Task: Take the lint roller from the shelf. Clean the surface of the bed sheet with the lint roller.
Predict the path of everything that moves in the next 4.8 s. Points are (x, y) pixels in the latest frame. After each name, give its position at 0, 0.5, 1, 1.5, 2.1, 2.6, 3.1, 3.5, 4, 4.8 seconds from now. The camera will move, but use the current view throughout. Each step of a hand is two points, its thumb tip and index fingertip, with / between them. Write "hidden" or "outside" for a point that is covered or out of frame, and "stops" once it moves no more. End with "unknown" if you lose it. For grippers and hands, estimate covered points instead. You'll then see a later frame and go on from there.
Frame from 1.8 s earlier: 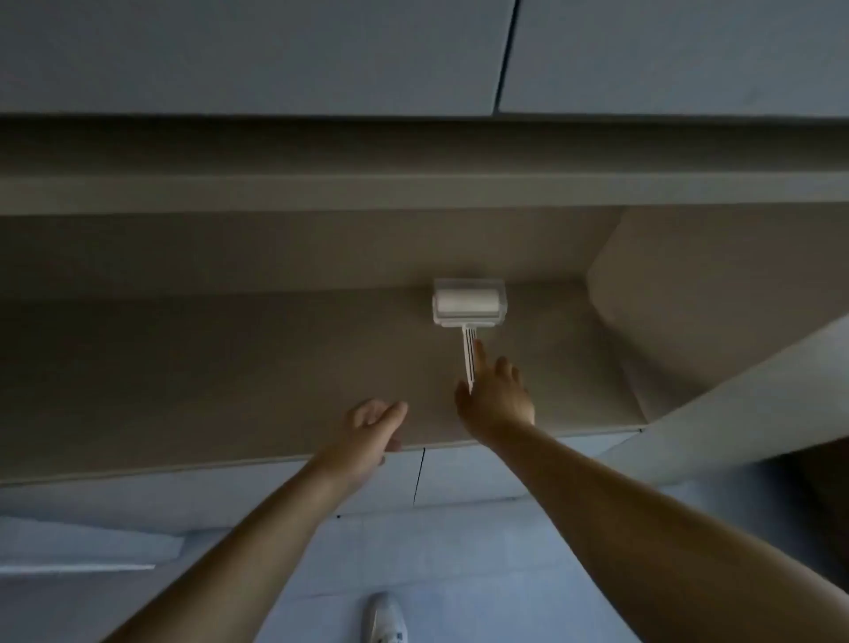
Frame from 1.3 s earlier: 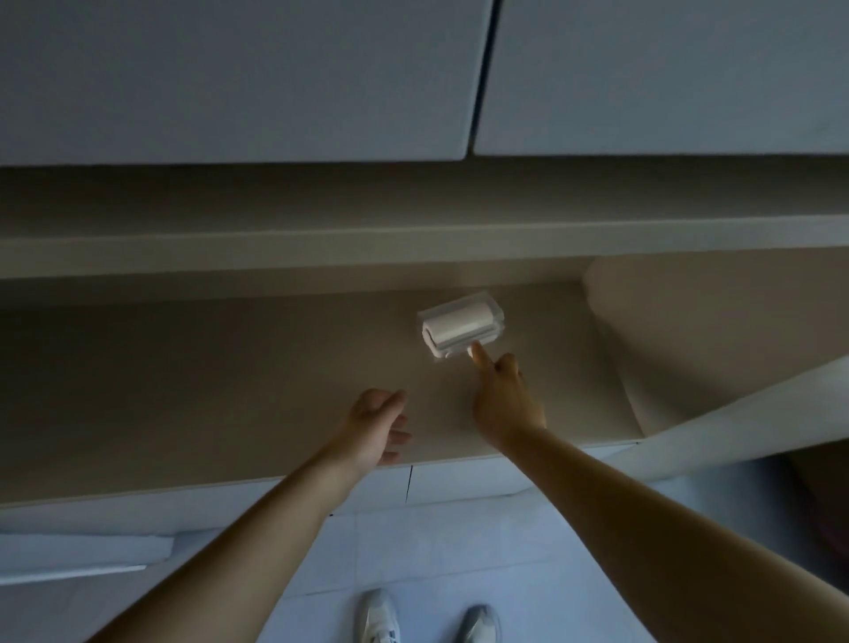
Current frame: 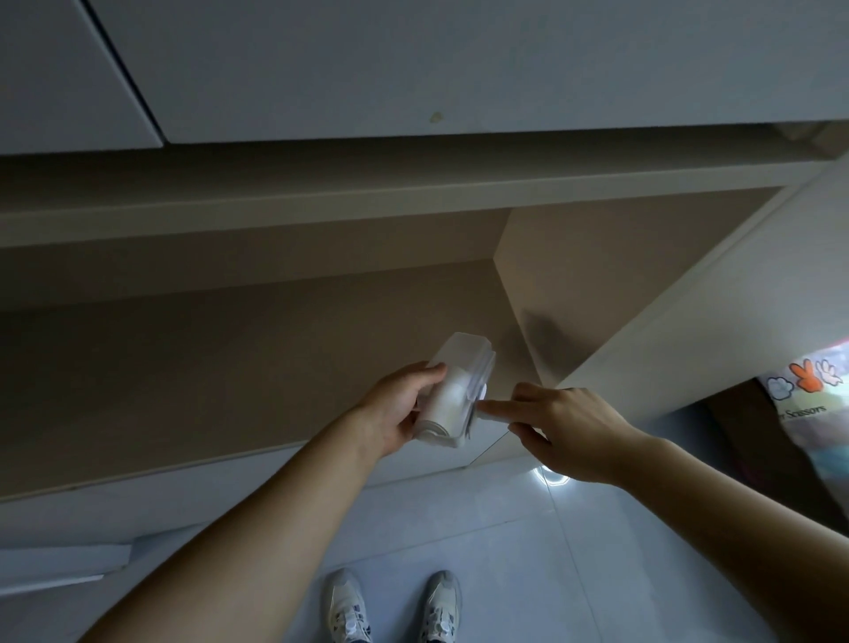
white lint roller: (452, 403) (465, 404) (473, 415) (505, 410) (833, 515) outside outside outside outside outside
clear plastic roller cover: (454, 379) (476, 368) (436, 328) (410, 296) (487, 316) hidden hidden hidden hidden hidden
left hand: (449, 370)/(456, 372) (469, 359)/(469, 367) (431, 326)/(410, 338) (380, 289)/(363, 301) (704, 461)/(693, 478) outside outside outside outside outside
right hand: (509, 415)/(473, 396) (525, 419)/(490, 401) (536, 436)/(501, 415) (557, 445)/(525, 414) outside/(837, 533) outside outside outside outside outside

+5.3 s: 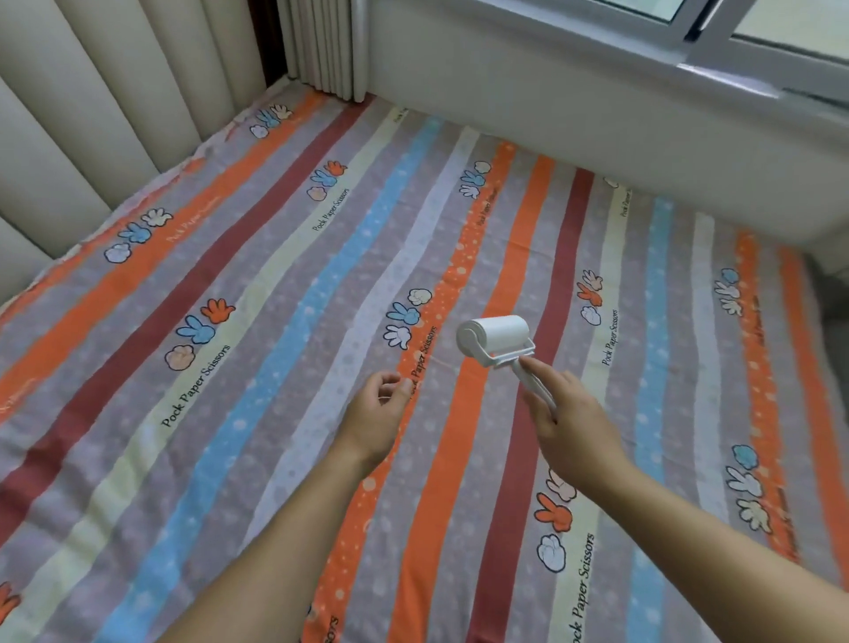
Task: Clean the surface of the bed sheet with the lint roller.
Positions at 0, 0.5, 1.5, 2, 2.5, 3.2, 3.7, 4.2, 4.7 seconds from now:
white lint roller: (497, 339) (520, 257) (301, 43) (333, 9) (361, 2) (309, 74) (293, 84) (314, 99) (348, 113)
left hand: (405, 377)/(403, 380) (440, 289)/(436, 299) (228, 69)/(229, 82) (239, 19)/(241, 34) (294, 4)/(291, 19) (277, 73)/(282, 83) (275, 93)/(287, 94) (287, 93)/(294, 99) (286, 107)/(287, 96)
right hand: (531, 394)/(520, 359) (546, 310)/(539, 275) (318, 72)/(317, 58) (346, 37)/(347, 22) (373, 22)/(371, 13) (322, 90)/(315, 76) (310, 96)/(300, 83) (330, 110)/(320, 99) (361, 114)/(352, 109)

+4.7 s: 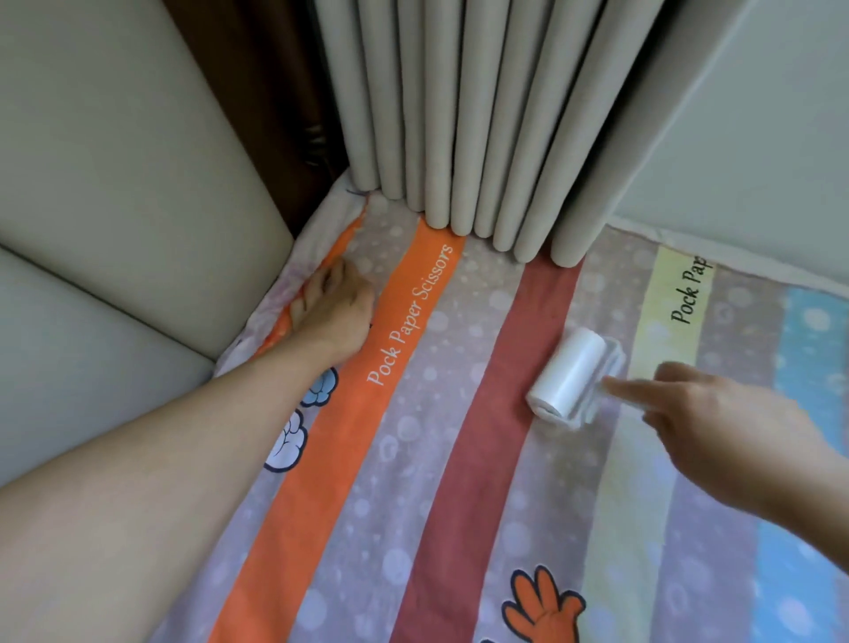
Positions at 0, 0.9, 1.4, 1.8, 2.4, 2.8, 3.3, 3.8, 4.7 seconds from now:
white lint roller: (574, 378) (407, 318) (490, 405) (533, 363) (427, 310) (427, 310) (426, 322) (430, 329) (703, 444)
left hand: (347, 306)/(349, 259) (323, 360)/(320, 308) (343, 342)/(332, 307) (387, 245)/(400, 251) (354, 173)/(380, 197) (342, 167)/(389, 195) (319, 302)/(329, 286) (301, 287)/(323, 288) (377, 302)/(356, 297)
right hand: (640, 402)/(592, 364) (452, 372)/(421, 320) (549, 447)/(504, 402) (611, 425)/(553, 374) (483, 350)/(449, 317) (487, 353)/(453, 320) (479, 359)/(443, 327) (499, 380)/(454, 336) (807, 537)/(756, 470)

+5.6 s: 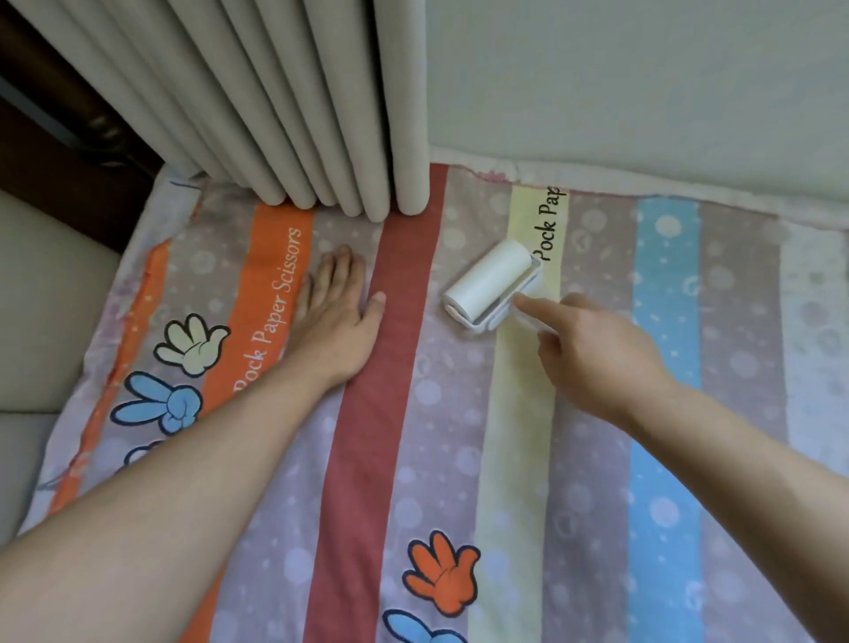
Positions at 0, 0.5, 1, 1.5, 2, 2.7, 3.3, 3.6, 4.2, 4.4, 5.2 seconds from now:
white lint roller: (492, 285) (664, 391) (500, 202) (644, 350) (653, 227) (718, 352) (711, 230) (770, 307) outside outside outside
left hand: (373, 291)/(353, 248) (382, 288)/(350, 244) (452, 288)/(439, 234) (460, 281)/(438, 230) (541, 276)/(531, 224) (557, 273)/(520, 218) (616, 300)/(593, 246) (611, 299)/(595, 245) (651, 309)/(624, 254) (703, 331)/(676, 277) (732, 310)/(686, 255)
right hand: (545, 328)/(509, 287) (770, 456)/(712, 398) (538, 255)/(515, 209) (704, 406)/(662, 358) (692, 280)/(667, 232) (798, 421)/(747, 374) (742, 287)/(719, 234) (826, 371)/(789, 316) outside outside outside

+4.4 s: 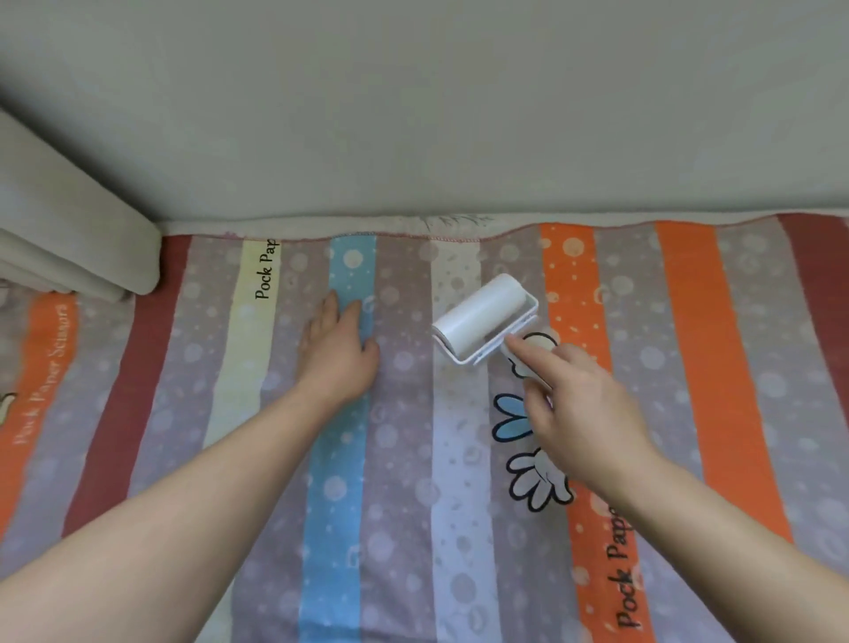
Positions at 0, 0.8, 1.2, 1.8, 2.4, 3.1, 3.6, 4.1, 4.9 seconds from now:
white lint roller: (484, 318) (537, 371) (501, 268) (636, 392) (608, 279) (572, 274) (667, 359) (729, 399) (661, 253)
left hand: (367, 335)/(352, 295) (402, 314)/(377, 274) (400, 319)/(390, 279) (499, 327)/(457, 286) (499, 308)/(470, 266) (500, 302)/(478, 265) (533, 304)/(479, 265) (542, 302)/(497, 257) (579, 297)/(560, 254)
right hand: (530, 379)/(502, 333) (598, 422)/(567, 386) (544, 321)/(524, 281) (690, 455)/(656, 406) (654, 332)/(622, 289) (612, 320)/(587, 281) (720, 407)/(683, 363) (807, 459)/(752, 411) (699, 303)/(672, 261)

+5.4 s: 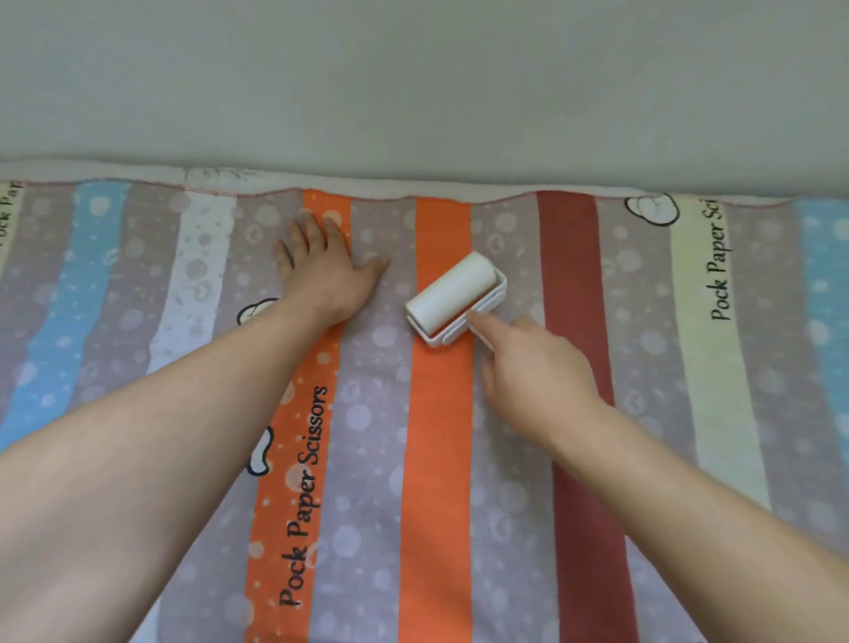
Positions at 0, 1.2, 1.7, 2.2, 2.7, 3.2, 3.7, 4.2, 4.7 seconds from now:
white lint roller: (456, 298) (469, 206) (504, 262) (603, 353) (715, 376) (563, 228) (656, 321) (774, 392) (653, 218)
left hand: (382, 255)/(322, 216) (390, 250)/(390, 218) (417, 272)/(410, 230) (442, 274)/(411, 221) (443, 274)/(416, 227) (489, 297)/(463, 251) (535, 271)/(482, 240) (574, 264)/(479, 229) (568, 289)/(551, 235)
right hand: (491, 346)/(465, 301) (511, 260)/(487, 214) (547, 309)/(518, 263) (660, 395)/(617, 350) (823, 429)/(761, 392) (600, 275)/(576, 230) (704, 368)/(669, 320) outside/(796, 389) (696, 268)/(668, 226)

